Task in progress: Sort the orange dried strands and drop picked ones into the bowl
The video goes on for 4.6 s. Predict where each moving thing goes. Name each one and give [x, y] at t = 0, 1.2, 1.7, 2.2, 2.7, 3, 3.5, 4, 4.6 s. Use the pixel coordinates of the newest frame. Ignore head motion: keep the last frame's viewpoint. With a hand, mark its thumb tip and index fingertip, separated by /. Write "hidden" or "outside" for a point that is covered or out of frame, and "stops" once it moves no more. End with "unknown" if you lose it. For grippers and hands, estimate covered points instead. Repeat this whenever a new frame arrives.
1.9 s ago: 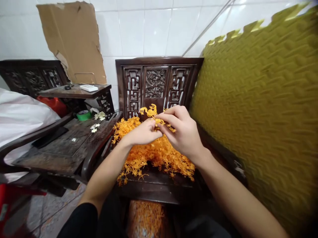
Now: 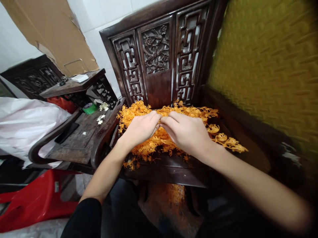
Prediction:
orange branching sprig: [206, 136] [182, 135] [183, 134] [165, 133] [176, 121] [179, 119] [168, 128] [185, 119] [179, 125]
left hand: [160, 123]/[157, 123] [150, 106]/[152, 111] [166, 112]/[164, 126] [165, 116]/[158, 128] [161, 127]/[158, 136] [152, 118]/[159, 118] [170, 122]/[168, 129] [158, 120]/[162, 125] [173, 129]/[168, 131]
right hand: [162, 124]/[163, 123] [172, 101]/[175, 112] [180, 90]/[180, 115] [164, 120]/[159, 122] [178, 106]/[176, 108] [181, 106]/[182, 101] [166, 118]/[169, 117] [187, 98]/[197, 91] [186, 97]/[184, 94]

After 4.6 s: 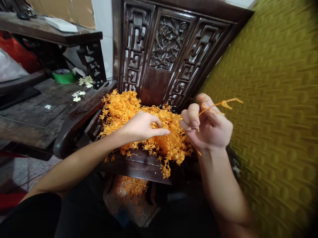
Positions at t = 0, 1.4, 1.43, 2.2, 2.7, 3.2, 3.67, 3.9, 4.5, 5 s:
orange branching sprig: [184, 129] [170, 119] [169, 119] [172, 117] [187, 114] [168, 116] [164, 120] [163, 122] [172, 122] [168, 142]
handful of small orange florets: hidden hidden hidden hidden [163, 143] hidden hidden hidden hidden [156, 125]
left hand: [168, 130]/[160, 130] [171, 123]/[168, 122] [171, 125]/[168, 124] [160, 110]/[163, 114] [174, 136]/[171, 146] [156, 120]/[165, 113] [174, 130]/[170, 126] [171, 114]/[163, 124] [169, 130]/[161, 141] [165, 129]/[163, 120]
right hand: [205, 103]/[199, 99] [176, 115]/[176, 109] [174, 116]/[174, 110] [176, 107]/[173, 110] [186, 98]/[190, 109] [172, 111]/[172, 120] [162, 116]/[167, 123] [164, 114]/[167, 116] [176, 104]/[180, 115] [157, 129]/[168, 141]

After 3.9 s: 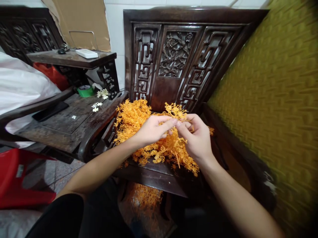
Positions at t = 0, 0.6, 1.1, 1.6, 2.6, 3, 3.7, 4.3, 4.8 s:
orange branching sprig: [175, 129] [184, 129] [181, 149] [186, 153] [181, 147] [185, 157] [211, 120] [219, 124] [168, 156]
handful of small orange florets: hidden hidden [168, 132] [137, 97] [166, 124] [164, 125] hidden hidden hidden
left hand: [183, 121]/[174, 131] [181, 137]/[173, 148] [177, 136]/[175, 127] [151, 100]/[148, 101] [180, 125]/[174, 126] [181, 116]/[170, 126] [179, 120]/[173, 122] [194, 152]/[177, 151] [173, 110]/[165, 119]
right hand: [175, 121]/[179, 123] [187, 111]/[193, 122] [169, 136]/[181, 149] [179, 138]/[190, 151] [174, 129]/[183, 142] [192, 131]/[195, 146] [295, 43]/[269, 70] unknown

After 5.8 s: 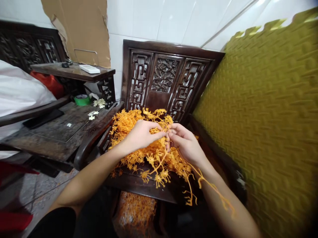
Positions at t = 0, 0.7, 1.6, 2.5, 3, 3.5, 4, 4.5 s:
orange branching sprig: [166, 149] [196, 134] [169, 157] [171, 150] [172, 158] [173, 149] [170, 150] [179, 138]
handful of small orange florets: hidden [168, 157] [156, 130] [154, 130] [146, 116] [146, 119] [158, 135] [150, 131]
left hand: [167, 133]/[164, 135] [177, 149]/[163, 158] [173, 137]/[166, 140] [167, 134]/[165, 135] [156, 114]/[153, 117] [158, 123]/[157, 122] [170, 140]/[166, 141] [162, 133]/[159, 138]
right hand: [167, 132]/[167, 131] [194, 116]/[196, 124] [168, 146]/[179, 156] [163, 142]/[164, 142] [157, 144]/[161, 150] [177, 126]/[177, 129] [168, 129]/[168, 131] [188, 116]/[189, 129]

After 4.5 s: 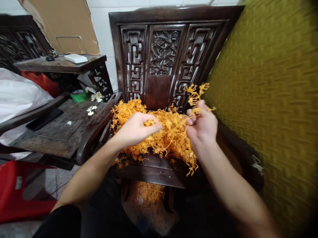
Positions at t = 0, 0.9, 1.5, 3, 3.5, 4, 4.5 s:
orange branching sprig: [183, 127] [171, 137] [181, 135] [175, 146] [174, 146] [196, 143] [179, 136]
handful of small orange florets: [149, 123] [154, 123] [152, 123] [157, 127] [161, 131] [155, 124] [151, 125]
left hand: [162, 124]/[159, 130] [168, 125]/[168, 121] [167, 125]/[167, 127] [175, 128]/[177, 128] [175, 129]/[174, 136] [171, 125]/[169, 132] [162, 115]/[160, 117]
right hand: [192, 101]/[194, 115] [170, 119]/[169, 121] [186, 118]/[186, 122] [178, 118]/[171, 120] [178, 121]/[178, 126] [209, 100]/[205, 107] [172, 126]/[169, 127]

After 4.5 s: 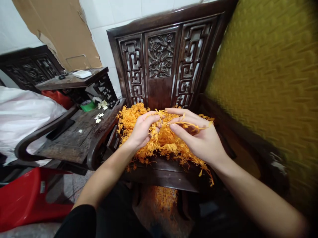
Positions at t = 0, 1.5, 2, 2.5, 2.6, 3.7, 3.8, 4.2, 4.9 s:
orange branching sprig: [179, 136] hidden [202, 177] [197, 141] [191, 140] [168, 127] [163, 134] [173, 118] [168, 120]
handful of small orange florets: [154, 127] [92, 223] hidden hidden hidden hidden hidden hidden hidden

